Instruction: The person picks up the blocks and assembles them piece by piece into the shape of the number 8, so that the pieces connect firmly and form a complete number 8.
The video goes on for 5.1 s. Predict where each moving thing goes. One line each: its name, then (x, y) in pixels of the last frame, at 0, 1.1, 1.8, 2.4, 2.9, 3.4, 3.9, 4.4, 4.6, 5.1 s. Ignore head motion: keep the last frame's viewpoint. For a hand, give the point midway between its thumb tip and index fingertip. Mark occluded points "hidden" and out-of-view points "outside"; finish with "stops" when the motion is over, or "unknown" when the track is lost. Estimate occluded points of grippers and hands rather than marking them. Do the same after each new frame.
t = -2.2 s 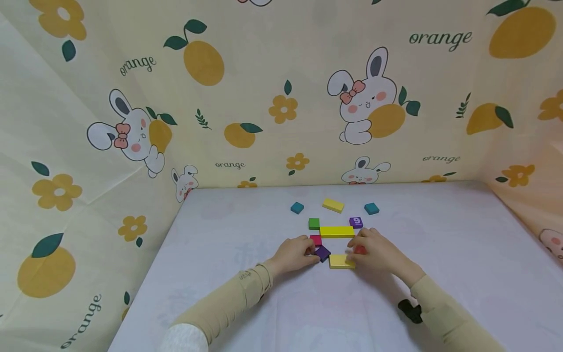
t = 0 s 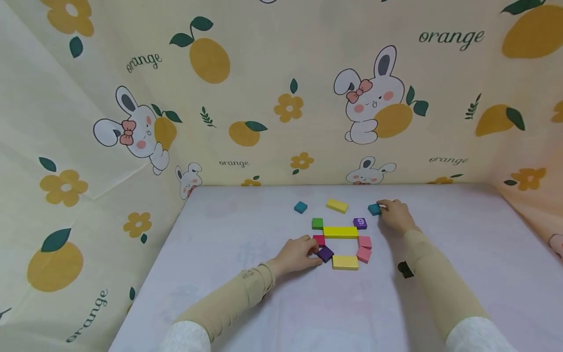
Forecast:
small teal square block: (375, 209) (354, 211) stops
left hand: (324, 258) (324, 258) (324, 258) (319, 251) (312, 219) (306, 207) (302, 204) (303, 206) (304, 207) (312, 209)
right hand: (385, 205) (363, 207) stops

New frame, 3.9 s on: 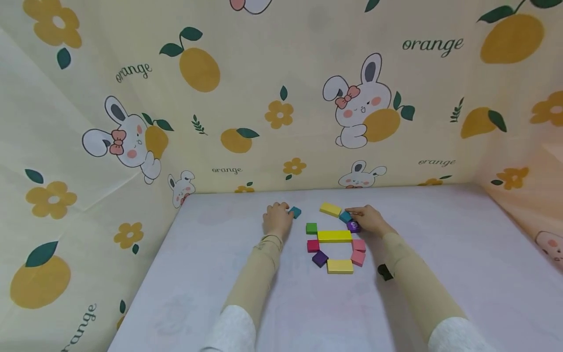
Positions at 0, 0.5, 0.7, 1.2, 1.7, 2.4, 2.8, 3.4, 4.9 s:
small teal square block: (296, 211) (296, 211) (296, 212) (305, 214) (312, 216) (316, 216) stops
left hand: (296, 209) (297, 211) (298, 212) (306, 214) (313, 216) stops
right hand: (354, 212) (354, 212) (354, 212) (354, 211) (354, 212) (355, 213) (355, 213) (355, 213) (339, 209)

